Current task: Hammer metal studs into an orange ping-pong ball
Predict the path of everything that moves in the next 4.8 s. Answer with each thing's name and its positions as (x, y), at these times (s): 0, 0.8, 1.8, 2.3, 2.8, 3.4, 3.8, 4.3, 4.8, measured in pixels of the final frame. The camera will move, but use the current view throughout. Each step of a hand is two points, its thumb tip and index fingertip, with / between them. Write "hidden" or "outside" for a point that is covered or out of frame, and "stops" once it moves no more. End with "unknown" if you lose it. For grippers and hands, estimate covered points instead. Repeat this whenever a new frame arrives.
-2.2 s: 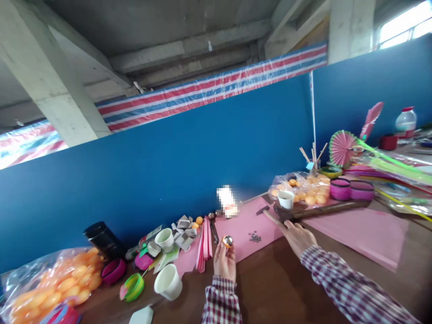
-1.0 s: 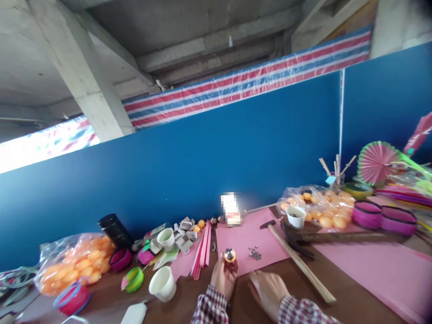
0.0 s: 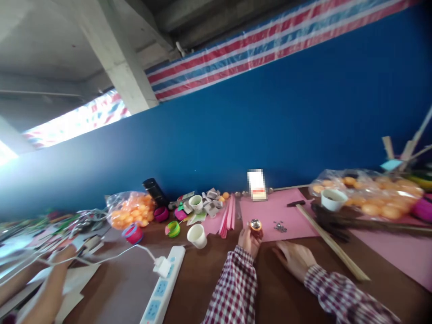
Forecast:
right hand: (277, 248)/(281, 252) (288, 228)/(285, 223) (286, 214)/(287, 218) unknown

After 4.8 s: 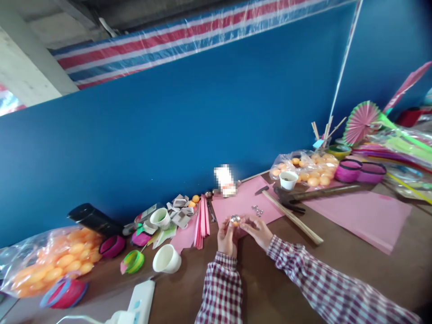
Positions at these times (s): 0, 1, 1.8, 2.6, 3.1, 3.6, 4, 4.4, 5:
right hand: (242, 224)/(242, 224) (243, 222)/(241, 225) (243, 223)/(240, 224) (243, 225)/(242, 218) (243, 225)/(238, 216) (242, 224)/(242, 223) stops

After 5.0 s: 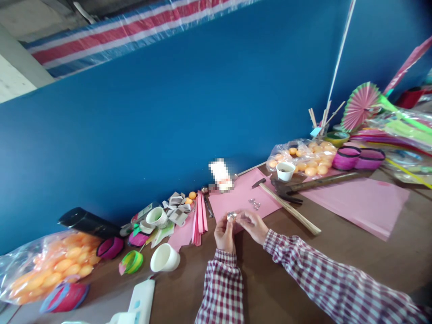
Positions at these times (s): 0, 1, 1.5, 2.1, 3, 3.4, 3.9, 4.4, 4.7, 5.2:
right hand: (238, 220)/(237, 221) (237, 220)/(236, 221) (237, 221)/(238, 221) (237, 221)/(233, 212) (237, 221)/(235, 211) (238, 221)/(234, 211) (236, 222)/(234, 210) (236, 224)/(233, 209) (237, 223)/(233, 210) (236, 225)/(231, 212)

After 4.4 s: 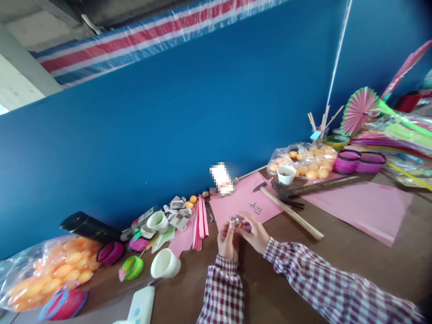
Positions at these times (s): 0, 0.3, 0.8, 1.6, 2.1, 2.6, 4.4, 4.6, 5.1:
orange ping-pong ball with metal cap: (235, 222) (235, 222) (235, 225) (236, 227) (235, 227) (236, 228) (220, 225) stops
small hammer with pale wooden handle: (289, 211) (289, 211) (289, 211) (289, 211) (289, 211) (289, 211) (271, 235) (267, 246) (265, 253)
left hand: (233, 225)/(233, 219) (234, 225)/(232, 219) (230, 224)/(230, 220) (231, 225)/(238, 221) (231, 225)/(238, 222) (232, 224)/(238, 221) (215, 225)/(217, 221) stops
right hand: (238, 228)/(234, 213) (238, 228)/(234, 214) (238, 230)/(232, 216) (237, 233)/(230, 217) (236, 234)/(228, 222) (238, 235)/(228, 220) (267, 229)/(260, 216) (264, 241)/(255, 225) (263, 250)/(253, 230)

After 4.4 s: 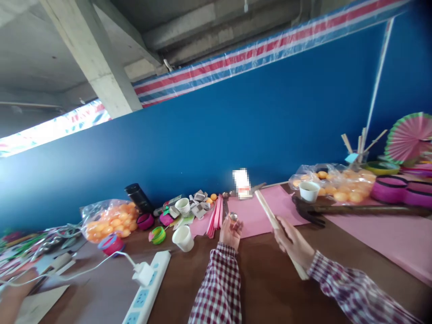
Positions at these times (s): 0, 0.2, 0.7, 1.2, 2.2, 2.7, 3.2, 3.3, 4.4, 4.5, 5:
small hammer with pale wooden handle: (278, 229) (273, 239) (270, 243) (272, 239) (272, 238) (271, 239) (270, 243) (271, 240) (272, 243) stops
left hand: (229, 216)/(231, 214) (227, 214)/(231, 215) (228, 214)/(231, 214) (229, 215)/(232, 215) (232, 215)/(232, 212) (230, 215)/(229, 211) (230, 215)/(232, 213) (230, 216)/(231, 213) (240, 217)/(234, 210) stops
right hand: (276, 227)/(272, 217) (271, 236)/(265, 223) (269, 242)/(262, 226) (270, 240)/(264, 224) (270, 238)/(265, 223) (270, 240)/(264, 224) (268, 241)/(263, 225) (269, 240)/(264, 224) (271, 238)/(263, 226) stops

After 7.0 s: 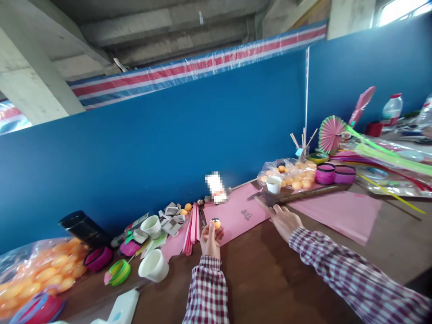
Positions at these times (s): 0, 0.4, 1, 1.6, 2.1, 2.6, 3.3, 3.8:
orange ping-pong ball with metal cap: (215, 224) (217, 224) (222, 224) stops
left hand: (213, 223)/(214, 224) (213, 223)/(214, 224) (220, 226)/(216, 218) (221, 226)/(219, 219) (224, 227)/(221, 218) (224, 227)/(223, 219) (216, 225)/(221, 218) (220, 226)/(222, 222)
right hand: (276, 216)/(272, 213) (250, 220)/(247, 219) stops

